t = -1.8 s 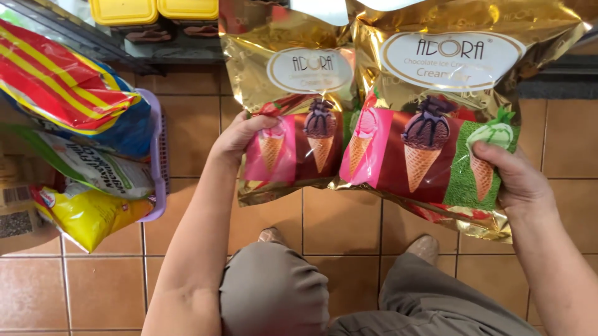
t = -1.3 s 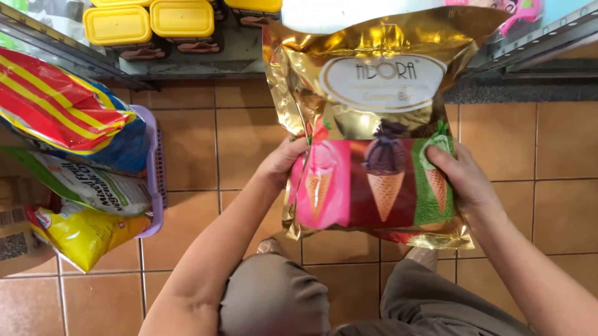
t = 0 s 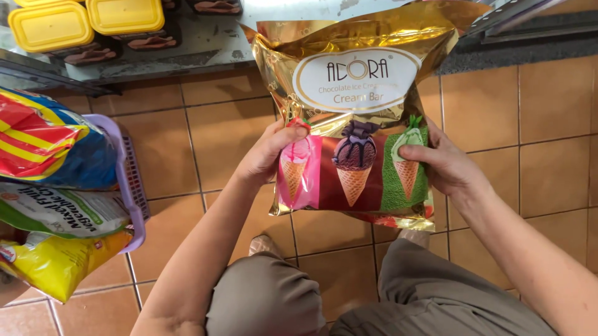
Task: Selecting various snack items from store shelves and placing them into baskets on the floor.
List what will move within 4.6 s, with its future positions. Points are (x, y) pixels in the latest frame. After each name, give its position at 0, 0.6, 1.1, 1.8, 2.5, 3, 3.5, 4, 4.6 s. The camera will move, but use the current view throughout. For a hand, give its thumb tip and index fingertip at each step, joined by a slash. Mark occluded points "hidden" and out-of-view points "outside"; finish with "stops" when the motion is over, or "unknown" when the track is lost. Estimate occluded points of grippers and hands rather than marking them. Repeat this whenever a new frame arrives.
gold Adora ice cream cone bag: hidden hidden hidden hidden (269, 39) (309, 51) (289, 55) (282, 40) outside
gold Adora ice cream cone bag: (355, 121) (344, 115) (324, 106) (342, 67) (344, 15) (361, 28) (377, 42) (371, 18) outside
pink Jellvit jelly drink pack: outside outside outside outside outside outside (442, 19) outside (265, 84)
left hand: (301, 132)/(311, 125) (295, 138)/(305, 132) (275, 131)/(289, 116) (297, 87)/(304, 72) outside (322, 2)/(310, 1) (368, 59)/(356, 19) (373, 41)/outside (237, 99)/(250, 81)
right hand: (401, 151)/(397, 112) (409, 147)/(397, 117) (446, 119)/(438, 122) (401, 133)/(397, 115) (388, 37)/(397, 6) (409, 27)/(435, 18) (468, 15)/(453, 10) (481, 51)/(503, 44) (377, 101)/(377, 80)

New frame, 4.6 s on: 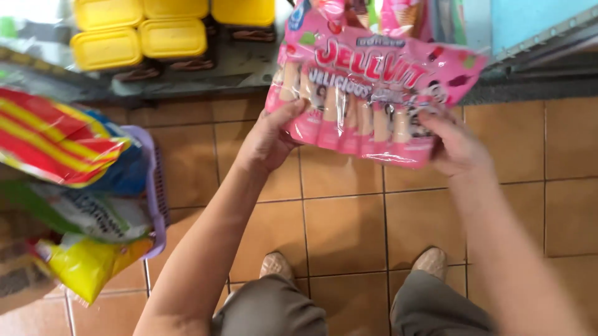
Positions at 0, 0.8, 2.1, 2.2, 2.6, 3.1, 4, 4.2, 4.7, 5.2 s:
gold Adora ice cream cone bag: (402, 17) (402, 17) (402, 17) (402, 17) (402, 17) (402, 17) (402, 17) (402, 17) (421, 32) (445, 62)
pink Jellvit jelly drink pack: (369, 89) (412, 150) (400, 152) (401, 152) (404, 159) (418, 150) (518, 70) (535, 42) (544, 26) (521, 44)
left hand: (301, 105)/(309, 90) (322, 130)/(339, 127) (337, 127)/(355, 129) (344, 137)/(356, 134) (342, 133)/(355, 136) (344, 167)/(350, 144) (464, 46)/(431, 3) outside (446, 68)/(444, 17) (421, 70)/(433, 52)
right hand: (425, 115)/(423, 96) (455, 129)/(444, 126) (457, 132)/(433, 132) (459, 130)/(435, 133) (466, 132)/(431, 134) (447, 170)/(440, 138) (502, 135)/(496, 118) (506, 92)/(491, 78) (522, 34)/(531, 21) (487, 61)/(497, 55)

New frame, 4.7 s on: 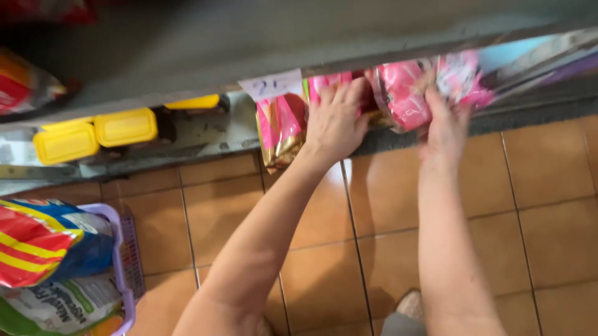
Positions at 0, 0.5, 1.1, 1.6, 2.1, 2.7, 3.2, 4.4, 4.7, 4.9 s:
gold Adora ice cream cone bag: (336, 93) (369, 114) (350, 112) (336, 95) stops
pink Jellvit jelly drink pack: (430, 89) (436, 92) (401, 96) (401, 96) (401, 96) (401, 96) hidden hidden hidden hidden
left hand: (370, 120)/(358, 76) (352, 121)/(359, 105) (331, 174)/(342, 139) (193, 259)/(196, 235) outside unknown
right hand: (429, 86)/(436, 74) (420, 103)/(429, 96) (366, 140)/(413, 120) (251, 220)/(249, 211) outside unknown

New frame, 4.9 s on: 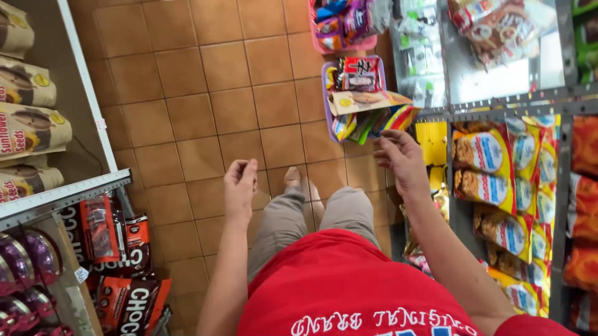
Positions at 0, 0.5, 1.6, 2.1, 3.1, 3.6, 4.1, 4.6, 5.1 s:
left hand: (251, 159)/(251, 171) (277, 149)/(278, 150) (300, 150)/(297, 151) (288, 156)/(286, 157) (312, 128)/(310, 131) (321, 92)/(317, 98) (273, 68)/(272, 71) (210, 106)/(212, 109) (146, 107)/(151, 107)
right hand: (384, 141)/(384, 135) (376, 134)/(373, 129) (321, 119)/(321, 118) (323, 107)/(322, 107) (343, 99)/(341, 99) (366, 85)/(365, 84) (323, 42)/(319, 38) (220, 50)/(215, 50) (164, 32)/(162, 34)

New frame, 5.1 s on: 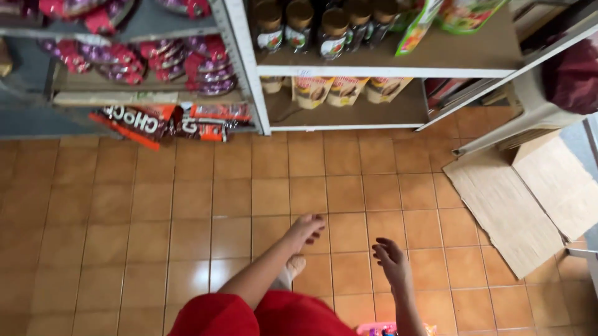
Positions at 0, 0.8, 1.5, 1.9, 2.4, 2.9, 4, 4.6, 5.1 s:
gold-lidded jar of dates: (333, 35) (333, 35) (329, 27) (333, 51) (309, 63) (315, 78) (280, 84) (264, 98) (272, 83)
gold-lidded jar of dates: (298, 27) (298, 27) (298, 27) (298, 27) (298, 27) (298, 27) (298, 27) (322, 47) (314, 48)
left hand: (323, 222)/(322, 222) (300, 180)/(298, 175) (340, 40)/(316, 6) (344, 63)/(328, 24) (284, 41)/(294, 48) (302, 59)/(305, 58) (280, 72)/(271, 71) (249, 83)/(249, 83) (238, 61)/(251, 59)
right hand: (378, 248)/(377, 240) (344, 178)/(340, 170) (374, 126)/(370, 119) (370, 103)/(372, 90) (321, 43)/(310, 43) (336, 51)/(324, 57) (309, 62)/(313, 48) (338, 43)/(335, 46) (347, 23)/(327, 38)

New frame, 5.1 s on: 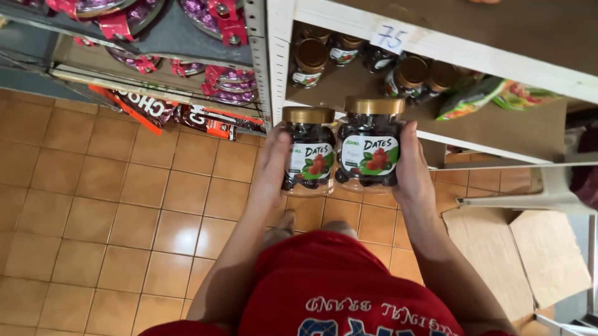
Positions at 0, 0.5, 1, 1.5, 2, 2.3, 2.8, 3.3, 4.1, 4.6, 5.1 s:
gold-lidded jar of dates: (308, 151) (320, 166) (314, 186) (299, 178) (310, 135) (335, 132) (393, 89) (380, 91) (407, 77) hidden hidden
gold-lidded jar of dates: (370, 146) (387, 162) (368, 185) (351, 156) (353, 78) (351, 75) (351, 75) (351, 75) hidden hidden hidden
Adora crispy cashew pouch: hidden hidden hidden hidden hidden hidden hidden outside outside (401, 66) (352, 100)
left hand: (278, 133)/(291, 121) (328, 168)/(320, 142) (294, 169)/(306, 165) (304, 175)/(298, 162) (313, 137)/(304, 128) (333, 136)/(318, 120) (369, 119)/(354, 97) (362, 116)/(355, 102) outside (402, 122)/(403, 99) (340, 153)/(339, 131)
right hand: (414, 125)/(384, 123) (403, 153)/(398, 141) (368, 186)/(371, 164) (350, 159)/(351, 151) (341, 94)/(360, 70) (352, 131)/(358, 109) (373, 105)/(397, 89) (373, 112)/(386, 98) outside (467, 100)/(449, 100) (357, 161)/(368, 124)

